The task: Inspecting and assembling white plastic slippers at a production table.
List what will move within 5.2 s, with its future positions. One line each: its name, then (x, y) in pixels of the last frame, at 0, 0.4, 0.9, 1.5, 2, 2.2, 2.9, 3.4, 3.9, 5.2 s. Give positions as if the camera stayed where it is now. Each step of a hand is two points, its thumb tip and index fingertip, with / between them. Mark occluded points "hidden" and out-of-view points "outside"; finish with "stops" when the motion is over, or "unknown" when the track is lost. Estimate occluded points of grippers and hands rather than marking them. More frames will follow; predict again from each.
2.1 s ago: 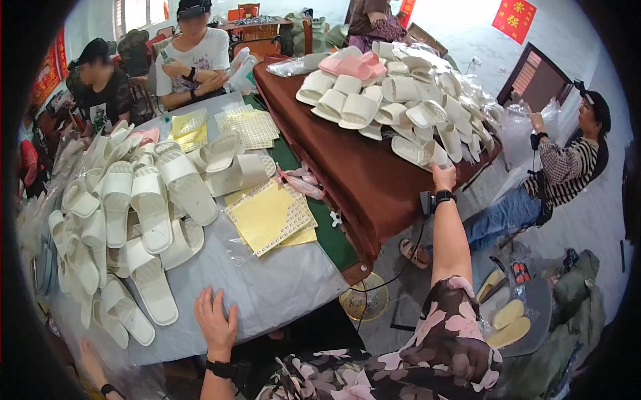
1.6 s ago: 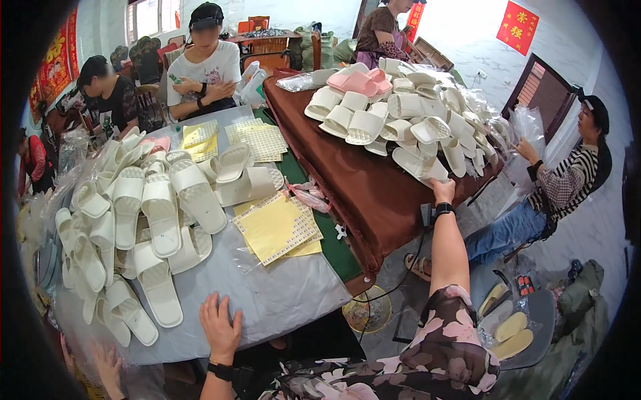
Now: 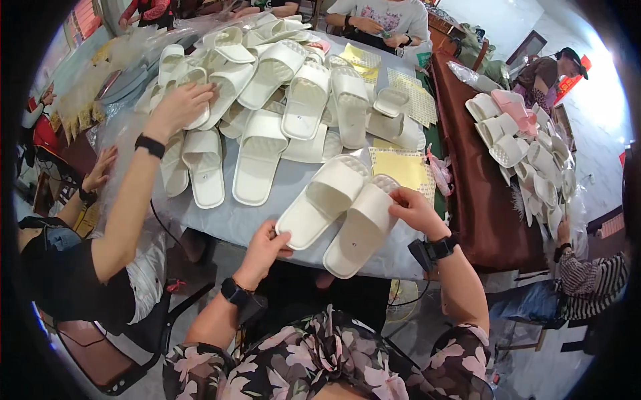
white plastic slipper: (322, 200) (302, 218) (303, 212) (306, 219) (304, 217) (306, 216) (303, 217) (305, 215) stops
white plastic slipper: (363, 226) (350, 223) (353, 218) (354, 214) (352, 209) stops
left hand: (288, 232)/(287, 224) (302, 278)/(297, 282) (326, 250)/(324, 224) (342, 252)/(345, 229) (347, 255)/(346, 231) (348, 259)/(348, 233) (346, 259)/(346, 233) (349, 256)/(348, 231) stops
right hand: (393, 207)/(390, 199) (363, 198)/(361, 191) (363, 215)/(364, 186) (370, 214)/(374, 191) (354, 244)/(357, 237) (357, 245)/(360, 241) (356, 241)/(359, 234) (358, 236)/(361, 232) (361, 238)/(364, 232) (358, 232)/(363, 230)

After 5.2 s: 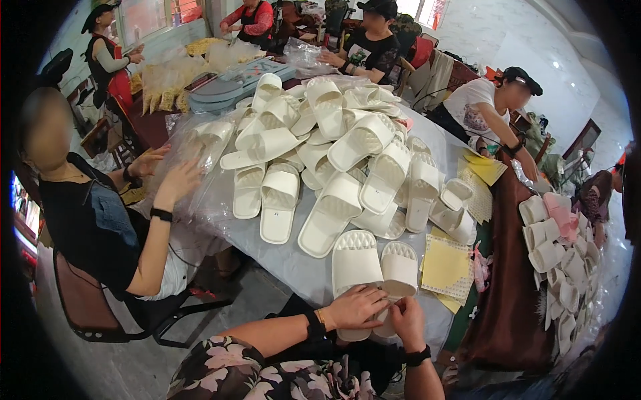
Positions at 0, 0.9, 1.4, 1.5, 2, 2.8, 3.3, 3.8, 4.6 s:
small round size sticker: hidden hidden hidden hidden hidden (379, 275) (423, 298) hidden hidden
left hand: (381, 323)/(386, 301) (381, 323)/(387, 303) (382, 323)/(388, 302) (381, 323)/(388, 302) (382, 323)/(388, 301) (378, 321)/(380, 314) (374, 322)/(381, 300) stops
right hand: (393, 306)/(399, 306) (394, 309)/(401, 303) (396, 309)/(400, 307) (396, 309)/(400, 307) (404, 310)/(405, 309) (400, 292)/(385, 275) (428, 303)/(426, 297) (457, 345)/(456, 347) (452, 353)/(458, 351)

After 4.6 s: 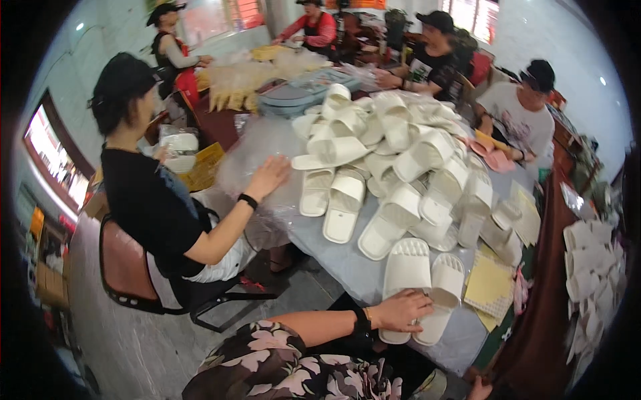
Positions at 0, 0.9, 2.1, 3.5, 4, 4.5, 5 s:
right hand: (479, 373)/(484, 373) (533, 320)/(528, 305) (480, 275)/(480, 270) (490, 311)/(492, 310) stops

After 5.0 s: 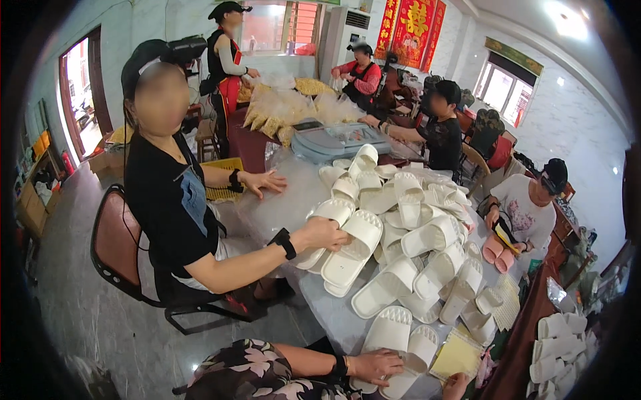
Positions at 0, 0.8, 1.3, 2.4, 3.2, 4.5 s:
white plastic slipper: (415, 360) (415, 360) (415, 360) (415, 360) (415, 360) (397, 368)
left hand: (385, 384)/(401, 369) (384, 384)/(401, 370) (383, 386)/(398, 370) (384, 385)/(398, 370) (381, 371)/(393, 358) (384, 377)/(397, 358)
right hand: (449, 378)/(451, 378) (461, 380)/(462, 381) (405, 385)/(408, 383) (414, 371)/(421, 366) (421, 382)/(424, 377) (411, 384)/(416, 379)

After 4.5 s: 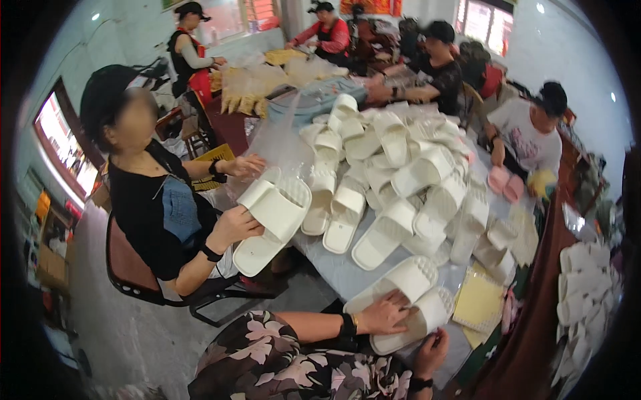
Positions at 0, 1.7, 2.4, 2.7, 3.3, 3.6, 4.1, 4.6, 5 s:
left hand: (405, 331)/(415, 309) (426, 352)/(450, 339) (468, 364)/(464, 366) (477, 350)/(479, 344) (466, 314)/(463, 311) (464, 309)/(461, 310) (474, 308)/(470, 316) (423, 336)/(419, 331) (452, 283)/(439, 297)
right hand: (435, 336)/(439, 329) (431, 327)/(433, 328) (437, 338)/(442, 332) (434, 331)/(441, 327) (417, 354)/(423, 348) (413, 366)/(412, 358) (422, 372)/(416, 369) (468, 380)/(454, 375) (390, 365)/(390, 362)

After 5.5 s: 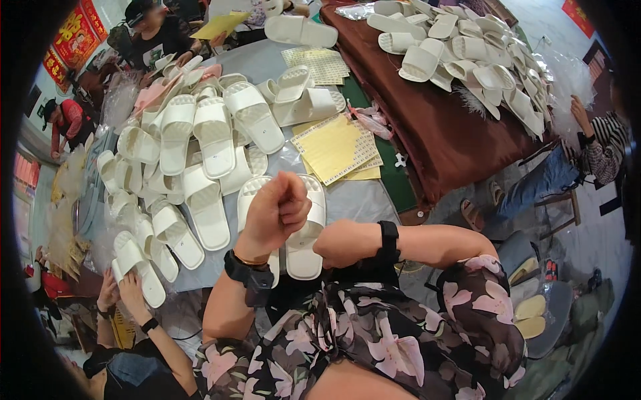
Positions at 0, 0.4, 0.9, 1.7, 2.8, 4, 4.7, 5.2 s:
white plastic slipper: (253, 212) (253, 212) (253, 212) (253, 212) (254, 231) (265, 225) (239, 205) hidden
white plastic slipper: (306, 228) (306, 228) (306, 228) (306, 228) (306, 228) (303, 224) (276, 219) hidden
left hand: (275, 172)/(297, 194) (322, 201)/(309, 205) (300, 185)/(296, 208) (266, 220)/(272, 210) (264, 255)/(266, 249) (292, 237)/(276, 236) (266, 214)/(258, 223) (106, 90)/(135, 78)
right hand: (329, 264)/(335, 255) (330, 280)/(331, 271) (335, 180)/(333, 132) (506, 266)/(517, 263) (418, 212)/(418, 214) (350, 223)/(345, 215) (355, 213)/(353, 208) (351, 211)/(350, 209)

